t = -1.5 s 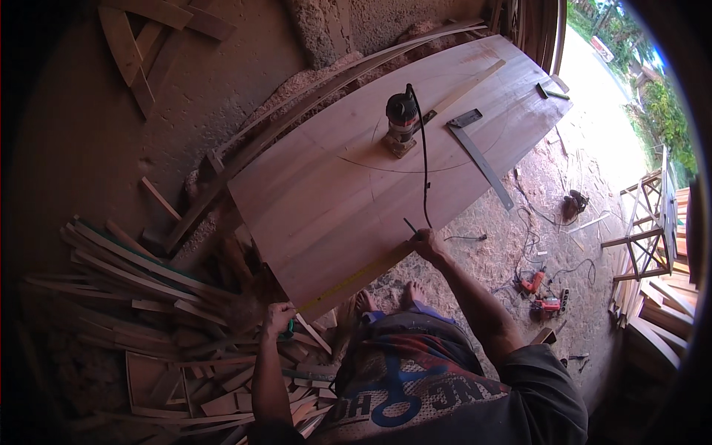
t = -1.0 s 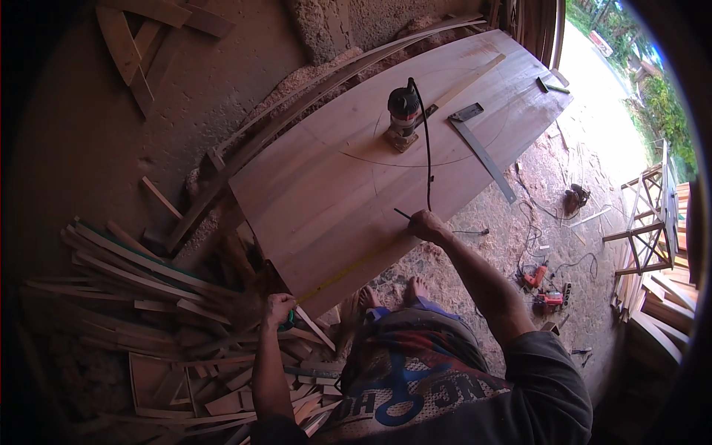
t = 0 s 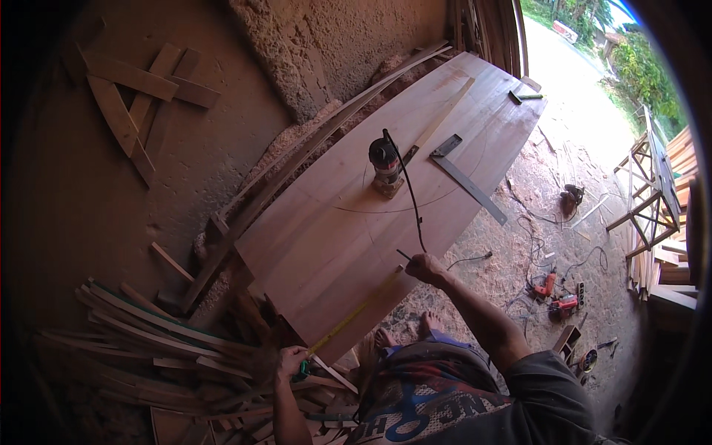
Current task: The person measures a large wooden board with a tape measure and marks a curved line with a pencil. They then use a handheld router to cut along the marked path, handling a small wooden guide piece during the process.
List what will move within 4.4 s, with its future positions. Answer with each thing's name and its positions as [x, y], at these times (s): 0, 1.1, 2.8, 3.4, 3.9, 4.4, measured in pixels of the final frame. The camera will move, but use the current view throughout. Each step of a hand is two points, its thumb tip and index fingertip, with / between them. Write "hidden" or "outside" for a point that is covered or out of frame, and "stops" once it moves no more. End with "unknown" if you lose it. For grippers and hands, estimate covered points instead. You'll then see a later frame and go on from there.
green and black tape measure: [301, 368] [464, 289] [486, 173] [487, 141] [489, 147] [490, 148]
green pencil: [405, 256] [520, 249] [510, 121] [482, 134] [466, 129] [451, 124]
left hand: [309, 352]/[311, 352] [454, 271]/[458, 276] [464, 172]/[466, 173] [468, 147]/[467, 151] [390, 173]/[384, 207] [372, 178]/[367, 207]
right hand: [410, 271]/[415, 269] [517, 255]/[517, 260] [514, 118]/[514, 120] [492, 135]/[478, 148] [498, 157]/[478, 146] [460, 128]/[445, 116]

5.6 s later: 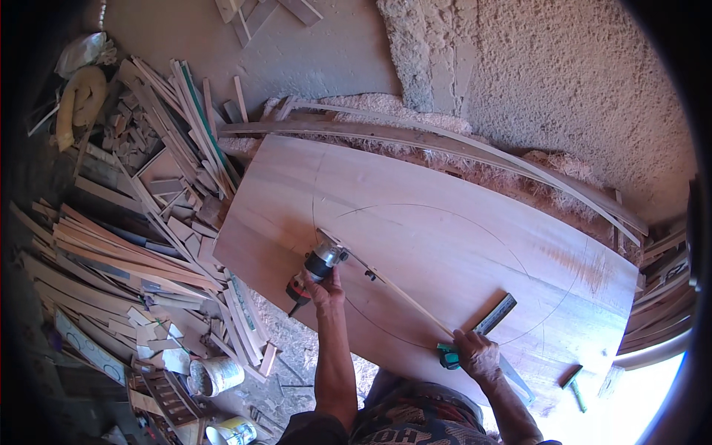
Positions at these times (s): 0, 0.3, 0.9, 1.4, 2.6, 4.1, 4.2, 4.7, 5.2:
green pencil: hidden hidden [385, 235] [339, 228] [339, 230] [331, 239] [329, 240] [323, 250] [327, 245]
left hand: [302, 266]/[311, 261] [302, 272]/[318, 266] [339, 286]/[342, 290] [341, 294]/[342, 297] [340, 297]/[341, 299] [339, 298]/[337, 299] [338, 298]/[337, 299] [337, 299]/[337, 300] [324, 298]/[297, 274]
right hand: [459, 344]/[459, 337] [457, 345]/[458, 337] [378, 249]/[378, 252] [338, 243]/[341, 246] [339, 243]/[340, 245] [339, 247]/[335, 243] [341, 253]/[337, 246] stops

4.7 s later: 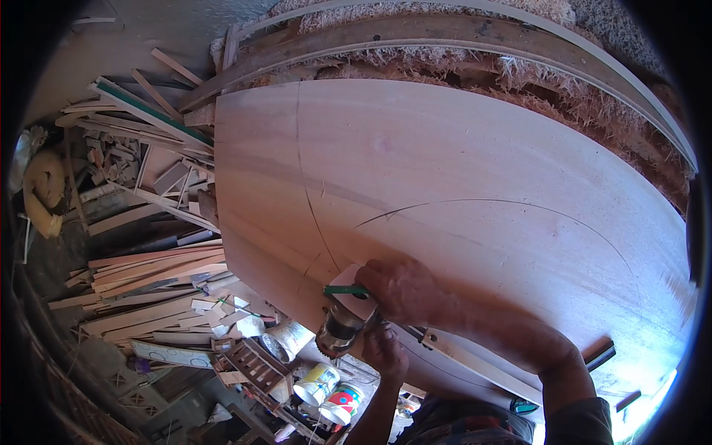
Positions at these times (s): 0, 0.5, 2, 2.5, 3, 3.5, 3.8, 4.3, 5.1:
green pencil: [346, 290] [349, 284] [353, 280] [353, 273] [350, 278] [350, 278] [349, 277] [350, 276] [357, 267]
left hand: [385, 332]/[386, 327] [367, 333]/[322, 311] [371, 328]/[327, 307] [373, 327]/[326, 306] unknown
right hand: [374, 299]/[369, 284] [372, 294]/[367, 282] [369, 287]/[373, 280] [365, 286]/[373, 281] [367, 288]/[367, 281] [368, 288]/[367, 282] [366, 288]/[367, 282] [367, 288]/[368, 282] [369, 282]/[378, 274]

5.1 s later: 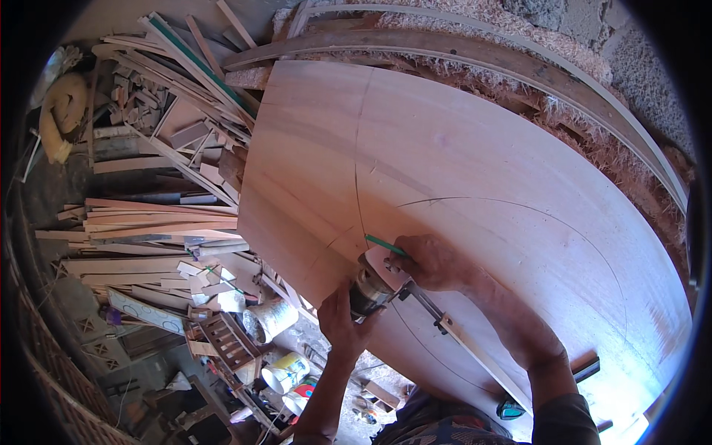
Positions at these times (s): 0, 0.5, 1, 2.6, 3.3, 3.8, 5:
green pencil: [386, 246] [385, 248] [381, 253] [383, 251] [382, 253] [379, 253] [519, 311]
handheld router with wooden guide arm: [368, 294] [367, 294] [368, 294] [368, 294] [368, 294] [367, 292] [372, 274]
left hand: [383, 309]/[346, 280] [384, 309]/[346, 281] [384, 309]/[345, 281] [383, 308]/[346, 281] [384, 309]/[345, 281] [383, 309]/[344, 281] [383, 291]/[348, 265]
right hand: [396, 262]/[403, 257] [398, 263]/[401, 258] [398, 268]/[396, 259] [401, 269]/[399, 259] [403, 273]/[397, 260] [393, 268]/[392, 260] [522, 319]/[528, 310]

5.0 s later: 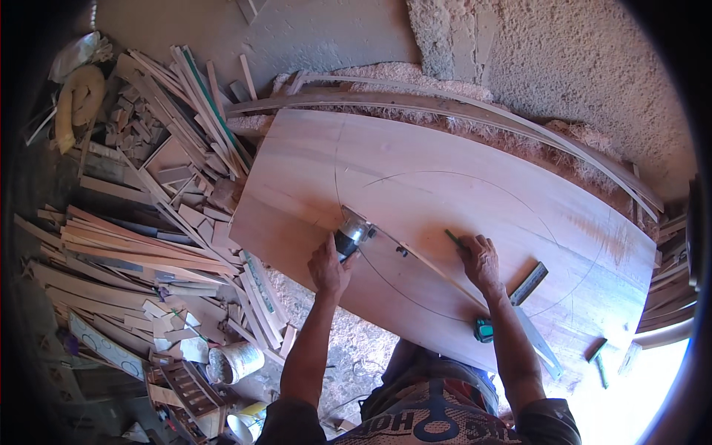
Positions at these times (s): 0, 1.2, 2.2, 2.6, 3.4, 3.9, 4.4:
handheld router with wooden guide arm: [347, 240] [378, 234] [366, 253] [379, 249] [397, 251] [340, 246] [303, 279]
left hand: [356, 255]/[330, 234] [364, 257]/[339, 220] [334, 232]/[344, 235] [345, 232]/[352, 236] [337, 239]/[356, 234] [281, 277]/[308, 235] [251, 296]/[262, 249]
right hand: [462, 250]/[463, 242] [464, 238]/[467, 231] [342, 276]/[355, 265] [336, 269]/[354, 261] [309, 283]/[339, 261] [287, 292]/[299, 249] [255, 317]/[251, 273]

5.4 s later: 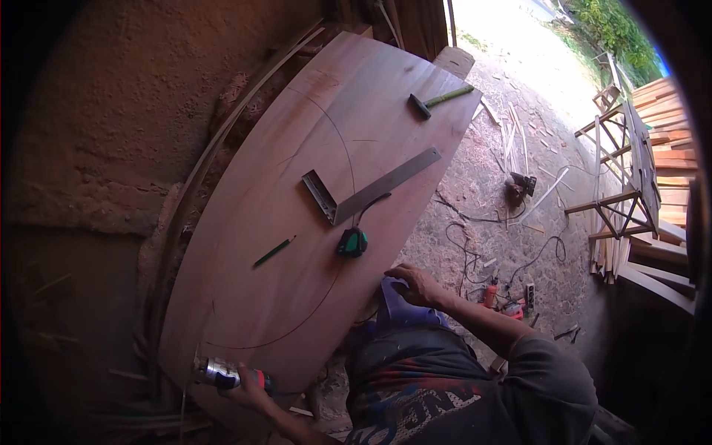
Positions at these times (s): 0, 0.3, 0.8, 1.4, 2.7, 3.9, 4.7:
handheld router with wooden guide arm: [228, 376] [219, 354] [233, 332] [272, 279] [286, 292] [269, 337] [275, 417]
red-handled screwdriver: hidden hidden hidden hidden [218, 420] [295, 315] [278, 386]
left hand: [237, 366]/[222, 374] [247, 346]/[228, 354] [262, 339]/[237, 342] [269, 329]/[251, 334] [226, 428]/[220, 427] [265, 342]/[234, 348] outside/[225, 438]
right hand: [393, 289]/[386, 276] [457, 331]/[457, 327] [430, 374]/[428, 372] [428, 293]/[432, 295] [441, 307]/[443, 303] [312, 320]/[300, 313] [296, 375]/[271, 378]

